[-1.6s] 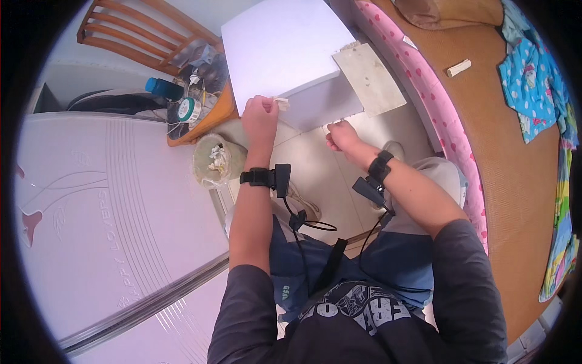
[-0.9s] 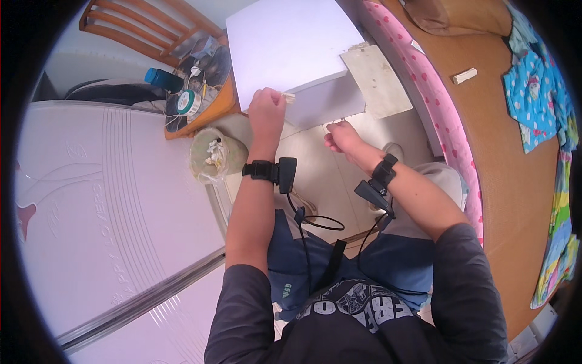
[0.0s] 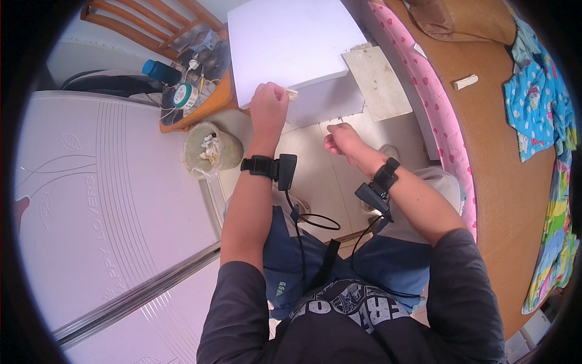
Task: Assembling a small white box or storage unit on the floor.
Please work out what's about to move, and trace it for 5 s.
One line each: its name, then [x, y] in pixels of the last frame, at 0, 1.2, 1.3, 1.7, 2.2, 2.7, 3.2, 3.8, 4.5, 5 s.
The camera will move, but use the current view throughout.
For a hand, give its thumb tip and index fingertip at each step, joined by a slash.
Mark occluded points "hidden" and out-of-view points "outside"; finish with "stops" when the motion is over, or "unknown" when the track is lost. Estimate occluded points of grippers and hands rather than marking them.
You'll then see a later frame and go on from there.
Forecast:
small crumpled white wipe: [292, 94] [326, 85] [336, 85] [316, 87] [264, 100] [325, 82] [281, 96] [316, 82] [316, 84] [274, 103]
left hand: [285, 92]/[278, 93] [319, 83]/[315, 84] [328, 81]/[324, 82] [311, 84]/[306, 84] [260, 97]/[254, 92] [319, 74]/[317, 71] [280, 89]/[278, 86] [309, 73]/[305, 70] [310, 75]/[304, 75] [272, 96]/[274, 95]
right hand: [330, 127]/[328, 133] [341, 125]/[338, 130] [341, 124]/[338, 130] [335, 118]/[332, 123] [320, 126]/[320, 132] [334, 126]/[333, 132] [330, 127]/[329, 132] [328, 126]/[326, 130] [336, 124]/[335, 126] [320, 126]/[321, 127]

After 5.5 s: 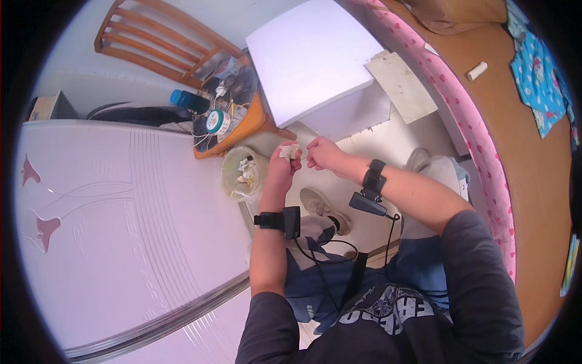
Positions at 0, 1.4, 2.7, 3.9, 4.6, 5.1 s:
small crumpled white wipe: [289, 152] [302, 143] [308, 149] [219, 100] [227, 81] [228, 82]
left hand: [291, 147]/[295, 144] [301, 145]/[300, 138] [309, 151]/[306, 147] [217, 102]/[216, 103] [226, 80]/[224, 78] [227, 83]/[225, 81]
right hand: [309, 151]/[310, 150] [303, 141]/[303, 143] [311, 141]/[311, 151] [324, 157]/[327, 151] [329, 164]/[332, 156] [329, 164]/[331, 157]

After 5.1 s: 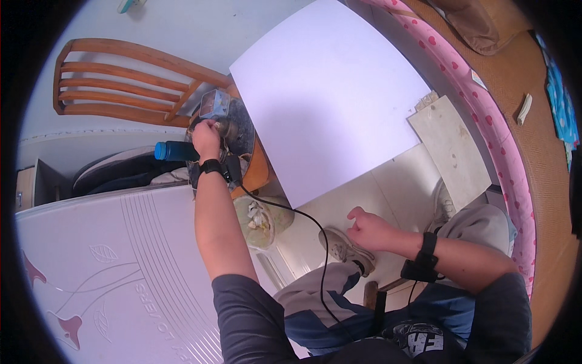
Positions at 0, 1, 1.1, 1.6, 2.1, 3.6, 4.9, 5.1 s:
small crumpled white wipe: [216, 125] hidden hidden hidden hidden [374, 183] [408, 133] [393, 142]
left hand: [214, 126]/[212, 123] [207, 124]/[206, 124] [208, 121]/[204, 121] [209, 121]/[210, 125] [193, 128]/[203, 124] [365, 189]/[362, 180] [370, 217]/[370, 211] [368, 223]/[368, 216]
right hand: [352, 230]/[354, 217] [347, 232]/[352, 222] [348, 229]/[352, 220] [354, 228]/[358, 220] [343, 215]/[347, 204] [373, 179]/[377, 181] [396, 128]/[396, 134] [374, 139]/[378, 140]

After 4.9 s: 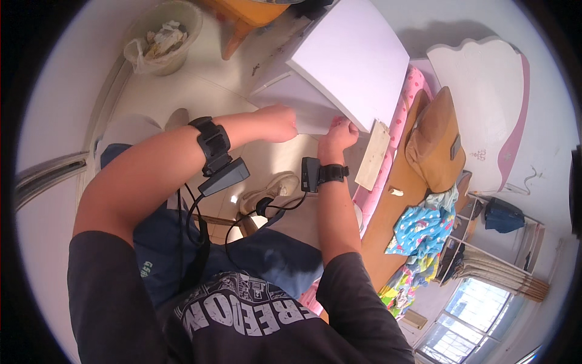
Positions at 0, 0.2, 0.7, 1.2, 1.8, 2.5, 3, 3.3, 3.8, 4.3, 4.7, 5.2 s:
small crumpled white wipe: [350, 126] [343, 118] [319, 97] [289, 72] [303, 75] [291, 71] [296, 71] [297, 73] [290, 70] [292, 66] [298, 75] [335, 99]
left hand: [289, 132]/[286, 130] [287, 134]/[284, 130] [281, 125]/[280, 122] [255, 133]/[255, 125] [252, 131]/[254, 124] [250, 133]/[254, 127] [252, 131]/[256, 128] [253, 133]/[255, 129] [253, 134]/[255, 128] [253, 133]/[253, 128] [254, 131]/[258, 127] [258, 134]/[258, 129]
right hand: [348, 116]/[345, 118] [332, 104]/[331, 107] [327, 102]/[327, 102] [290, 75]/[289, 75] [305, 77]/[302, 75] [293, 71]/[291, 71] [300, 76]/[296, 74] [296, 73]/[294, 71] [294, 71]/[291, 71] [296, 71]/[291, 68] [300, 77]/[296, 75] [337, 104]/[335, 100]

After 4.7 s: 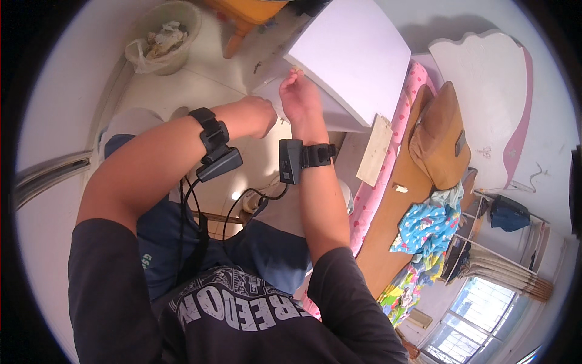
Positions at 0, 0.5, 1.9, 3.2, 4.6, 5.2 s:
small crumpled white wipe: [298, 70] [336, 94] [351, 119] [335, 95] [324, 98] [306, 91]
left hand: [255, 126]/[259, 123] [259, 130]/[259, 125] [262, 131]/[261, 127] [252, 129]/[258, 121] [291, 78]/[286, 78] [294, 89]/[296, 84]
right hand: [301, 72]/[296, 70] [338, 99]/[336, 95] [352, 119]/[350, 119] [336, 100]/[342, 97] [331, 97]/[320, 97] [314, 89]/[301, 92]

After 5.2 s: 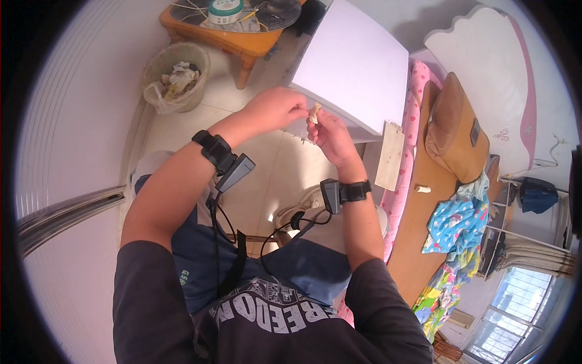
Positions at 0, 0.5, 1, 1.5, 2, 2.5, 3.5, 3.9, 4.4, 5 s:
small crumpled white wipe: [315, 113] [331, 119] [382, 117] [387, 121] hidden hidden hidden hidden hidden hidden
left hand: [303, 114]/[304, 108] [245, 40]/[258, 54] [266, 44]/[277, 58] [273, 45]/[281, 59] [273, 46]/[284, 61] [282, 49]/[292, 65] [288, 54]/[298, 70] stops
right hand: [321, 110]/[310, 114] [333, 121]/[338, 121] [385, 116]/[388, 113] [391, 122]/[394, 119] [386, 124]/[388, 124] [387, 126]/[389, 125] [371, 121]/[374, 120] [356, 107]/[359, 106] [365, 112]/[373, 112] [363, 113]/[372, 114]

